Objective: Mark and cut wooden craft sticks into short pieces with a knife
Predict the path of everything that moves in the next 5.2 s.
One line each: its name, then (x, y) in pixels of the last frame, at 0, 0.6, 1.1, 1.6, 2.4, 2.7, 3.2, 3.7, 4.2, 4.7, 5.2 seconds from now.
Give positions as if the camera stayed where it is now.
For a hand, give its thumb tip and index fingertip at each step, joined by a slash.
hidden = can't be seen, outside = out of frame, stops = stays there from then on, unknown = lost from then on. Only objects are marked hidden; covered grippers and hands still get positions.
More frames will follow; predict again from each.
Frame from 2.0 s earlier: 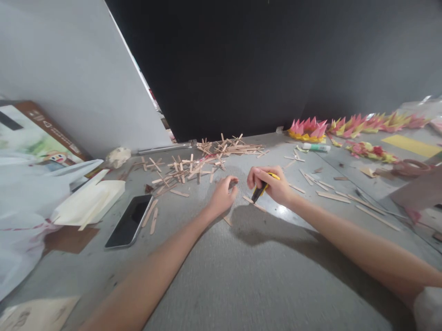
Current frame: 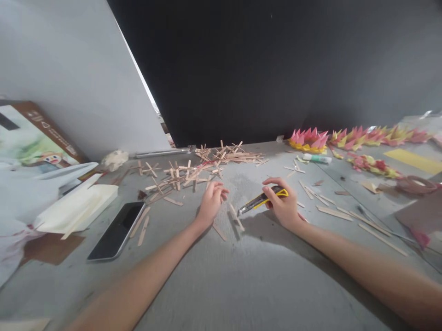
yellow and black utility knife: (263, 199) (253, 187) (249, 197) (246, 206) (240, 199) (239, 197) (238, 197) (237, 199) stops
wooden craft stick: (236, 217) (226, 186) (224, 185) (227, 189) (225, 187) stops
left hand: (221, 189)/(223, 187) (227, 188)/(227, 181) (227, 191)/(229, 184) (229, 196)/(232, 185) (227, 198)/(229, 186) stops
right hand: (264, 187)/(266, 187) (260, 188)/(260, 185) (254, 204)/(243, 191) (253, 216)/(238, 196) (247, 208)/(235, 196) (246, 206)/(233, 196) (245, 208)/(233, 197) (243, 208)/(233, 197) (243, 208)/(232, 197) stops

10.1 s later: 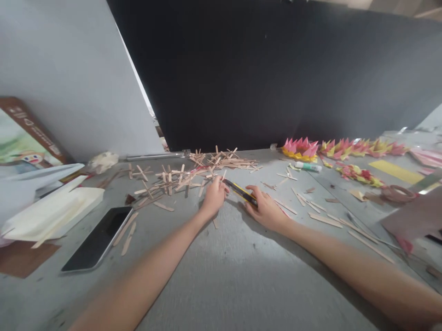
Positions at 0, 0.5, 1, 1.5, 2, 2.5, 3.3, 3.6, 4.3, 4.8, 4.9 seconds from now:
yellow and black utility knife: (242, 192) (245, 195) (246, 197) (247, 200) (247, 199) (244, 198) (245, 197) stops
left hand: (224, 184)/(227, 183) (229, 187)/(232, 178) (229, 188)/(233, 181) (232, 187)/(233, 178) (230, 188)/(233, 180) (226, 186)/(226, 177) (228, 188)/(226, 178) (231, 190)/(229, 180) (233, 189)/(229, 180) stops
right hand: (246, 203)/(246, 190) (249, 205)/(243, 190) (251, 209)/(244, 193) (252, 212)/(245, 194) (252, 211)/(246, 194) (250, 209)/(240, 191) stops

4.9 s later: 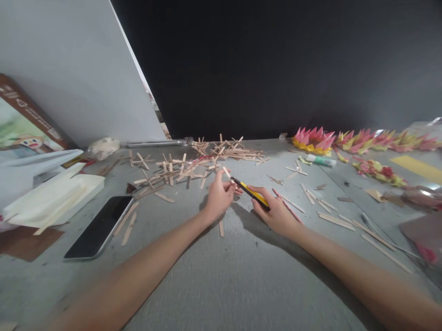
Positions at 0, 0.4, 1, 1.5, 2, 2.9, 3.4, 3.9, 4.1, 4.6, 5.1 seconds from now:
yellow and black utility knife: (251, 193) (253, 194) (253, 194) (254, 195) (254, 195) (252, 194) (253, 192) (261, 184) stops
wooden craft stick: (228, 175) (230, 176) (231, 176) (231, 176) (232, 176) (231, 175) (233, 174) (238, 174) (237, 173) (239, 174) hidden
left hand: (238, 183)/(232, 173) (239, 185)/(233, 175) (237, 186)/(235, 176) (239, 186)/(235, 175) (239, 188)/(236, 176) (240, 186)/(235, 175) (233, 186)/(236, 170) (228, 194)/(239, 171) (228, 193)/(239, 169) (233, 186)/(240, 169) (238, 187)/(247, 171)
right hand: (254, 202)/(248, 190) (255, 203)/(248, 191) (255, 202)/(249, 191) (256, 203)/(249, 192) (256, 203)/(249, 192) (255, 202)/(248, 190) (256, 200)/(249, 190) (261, 187)/(253, 184) stops

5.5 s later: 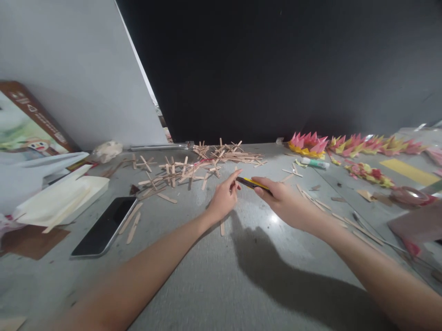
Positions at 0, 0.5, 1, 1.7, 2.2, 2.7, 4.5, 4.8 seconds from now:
yellow and black utility knife: (254, 185) (247, 187) (242, 189) (240, 191) (242, 189) (259, 180) hidden hidden
left hand: (236, 185)/(241, 170) (232, 186)/(240, 172) (230, 188)/(236, 174) (229, 192)/(239, 178) (221, 176)/(220, 162) (227, 175)/(221, 166) (231, 176)/(226, 170) (232, 177)/(226, 171)
right hand: (257, 188)/(249, 184) (254, 196)/(245, 185) (249, 200)/(241, 185) (251, 210)/(242, 190) (252, 217)/(243, 191) (261, 184)/(259, 180) unknown

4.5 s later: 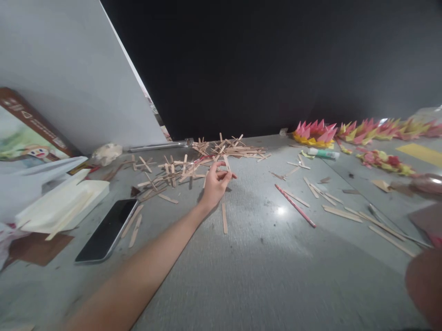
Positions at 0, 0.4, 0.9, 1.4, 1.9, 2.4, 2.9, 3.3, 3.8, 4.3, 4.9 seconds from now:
yellow and black utility knife: hidden hidden (344, 220) (283, 209) (280, 200) (272, 191) (265, 194) (266, 191) (275, 200) (286, 208) (290, 193)
wooden craft stick: (228, 166) (229, 166) (228, 173) (254, 180) (254, 183) (254, 191) (251, 192) (250, 191) (251, 192) (246, 180) (262, 183)
left hand: (233, 173)/(226, 167) (233, 173)/(227, 168) (239, 176)/(233, 171) (256, 193)/(257, 191) (257, 194)/(256, 196) (260, 198)/(254, 199) (261, 203)/(253, 198) (260, 201)/(247, 197) (261, 202)/(249, 200) (254, 190)/(245, 190) (260, 193)/(257, 199)

